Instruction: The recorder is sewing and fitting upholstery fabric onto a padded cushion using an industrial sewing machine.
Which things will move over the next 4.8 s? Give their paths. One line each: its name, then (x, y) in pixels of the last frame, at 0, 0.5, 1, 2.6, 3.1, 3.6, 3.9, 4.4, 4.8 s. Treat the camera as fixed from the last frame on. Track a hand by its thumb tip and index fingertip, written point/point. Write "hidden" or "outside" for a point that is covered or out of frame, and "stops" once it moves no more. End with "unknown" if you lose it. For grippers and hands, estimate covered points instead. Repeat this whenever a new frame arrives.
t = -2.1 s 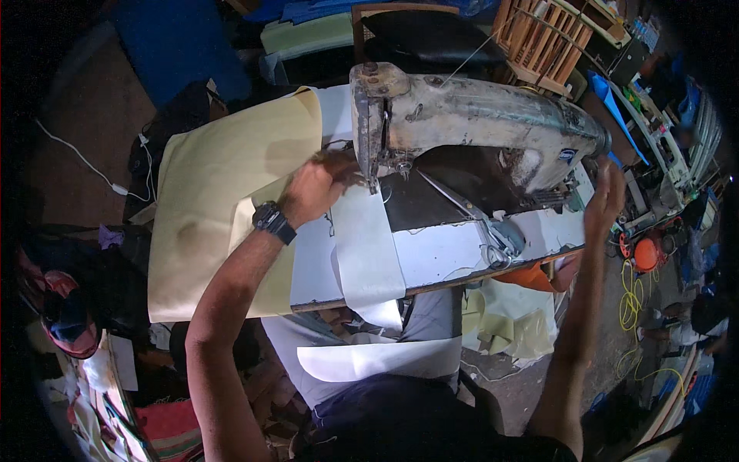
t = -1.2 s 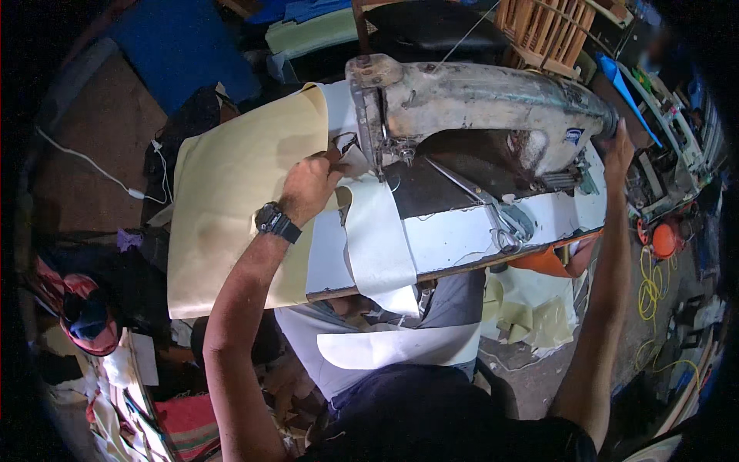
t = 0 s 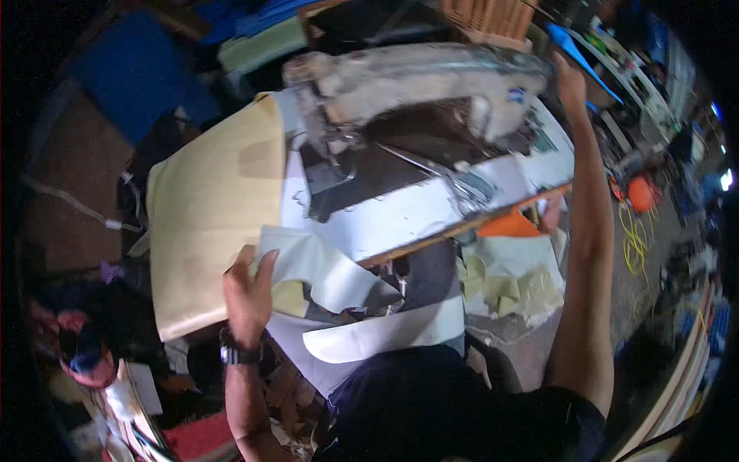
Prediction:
sewn white and beige fabric border: (323, 271) (307, 283) (309, 284) (265, 123) (219, 142) (154, 179) (323, 457) (264, 325) (322, 350)
large metal scissors: (450, 177) (447, 168) (417, 259) hidden (429, 181) stops
large beige fabric panel: (217, 210) (217, 210) (217, 210) (217, 210) (217, 210) (217, 210) (217, 210) (215, 244) (229, 222)
right hand: (553, 63)/(555, 57) (474, 199)/(471, 177) (445, 279)/(457, 294) (463, 149)/(467, 137) unknown

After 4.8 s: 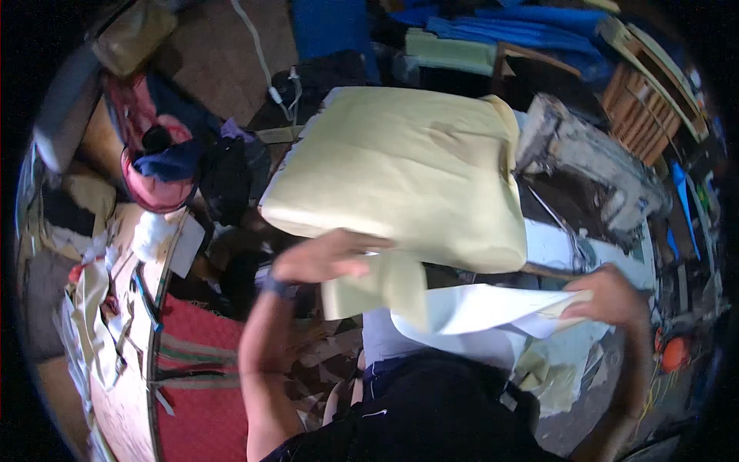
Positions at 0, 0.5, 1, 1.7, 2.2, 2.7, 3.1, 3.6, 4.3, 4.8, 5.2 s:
sewn white and beige fabric border: (450, 303) (284, 32) outside (395, 204) (420, 230) (397, 212) (386, 205) (379, 210) (382, 224) (382, 219) (401, 233)
large beige fabric panel: (404, 176) (404, 176) (404, 176) (404, 176) (404, 176) (404, 176) (404, 176) (404, 176) (407, 166) (414, 162) (423, 163)
left hand: (374, 281)/(390, 237) (50, 133)/(62, 112) outside (254, 162)/(262, 154) (355, 169)/(364, 150) (379, 152)/(380, 134) (440, 246)/(451, 222) (432, 247)/(447, 234) (421, 267)/(446, 260) (420, 268)/(444, 263) (441, 208)/(448, 189)

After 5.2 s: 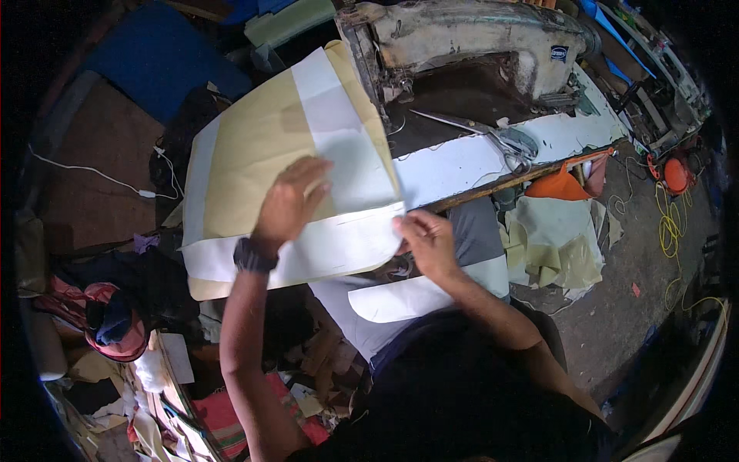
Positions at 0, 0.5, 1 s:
large beige fabric panel: (277, 167) (285, 172) (280, 182)
left hand: (327, 193)/(324, 169) (274, 153)/(258, 141) (372, 252)/(374, 227)
right hand: (397, 219)/(396, 229) (402, 200)/(411, 194) (402, 200)/(416, 196)

